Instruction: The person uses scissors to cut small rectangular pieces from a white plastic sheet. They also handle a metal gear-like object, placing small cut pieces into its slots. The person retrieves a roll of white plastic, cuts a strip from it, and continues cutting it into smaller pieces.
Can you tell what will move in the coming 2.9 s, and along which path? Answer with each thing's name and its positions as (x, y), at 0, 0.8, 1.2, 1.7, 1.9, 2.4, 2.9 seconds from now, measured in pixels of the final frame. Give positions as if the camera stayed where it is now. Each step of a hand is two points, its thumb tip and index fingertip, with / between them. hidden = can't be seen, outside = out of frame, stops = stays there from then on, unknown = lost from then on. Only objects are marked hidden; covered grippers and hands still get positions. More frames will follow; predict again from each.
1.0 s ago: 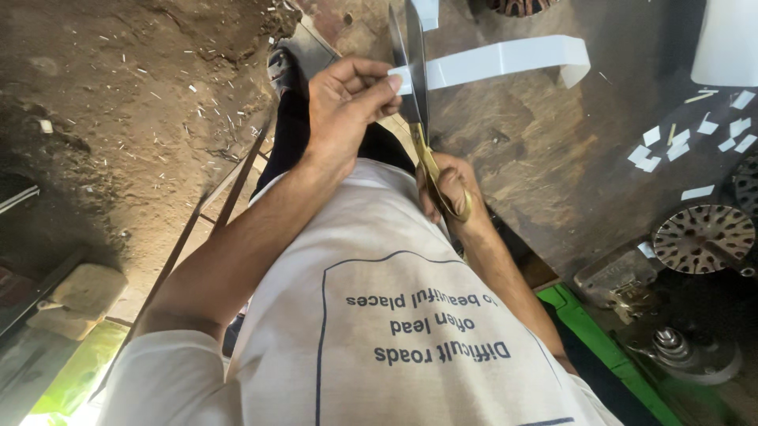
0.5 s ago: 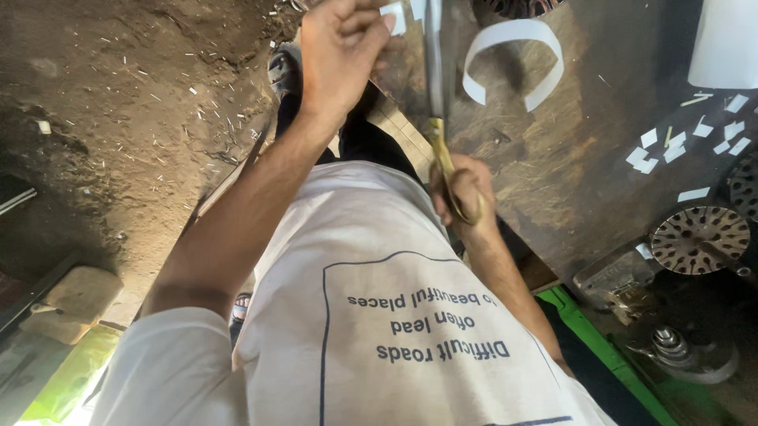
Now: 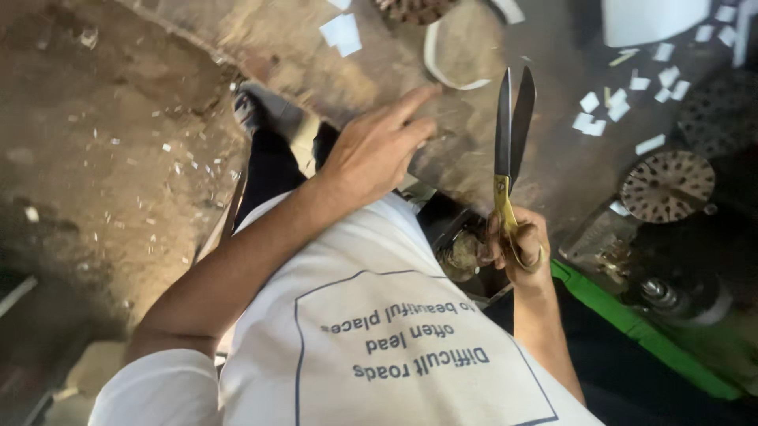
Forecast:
large scissors with brass handles: (503, 183) (560, 164) (560, 164) (549, 164) (541, 161) (457, 248) (470, 204)
curled white plastic strip: (432, 62) (532, 157) (516, 184) (519, 186) (534, 187) (533, 179) (533, 176)
left hand: (406, 145)/(424, 127) (479, 161)/(479, 154) (473, 152)/(479, 131) (494, 156)/(493, 142) (508, 149)/(509, 134) (521, 136)/(523, 120) (512, 133)/(514, 121)
right hand: (532, 232)/(493, 230) (512, 146)/(507, 146) (516, 162)/(516, 166) (515, 205)/(538, 185) (507, 199)/(533, 186) (450, 278)/(430, 274) (446, 236)/(435, 241)

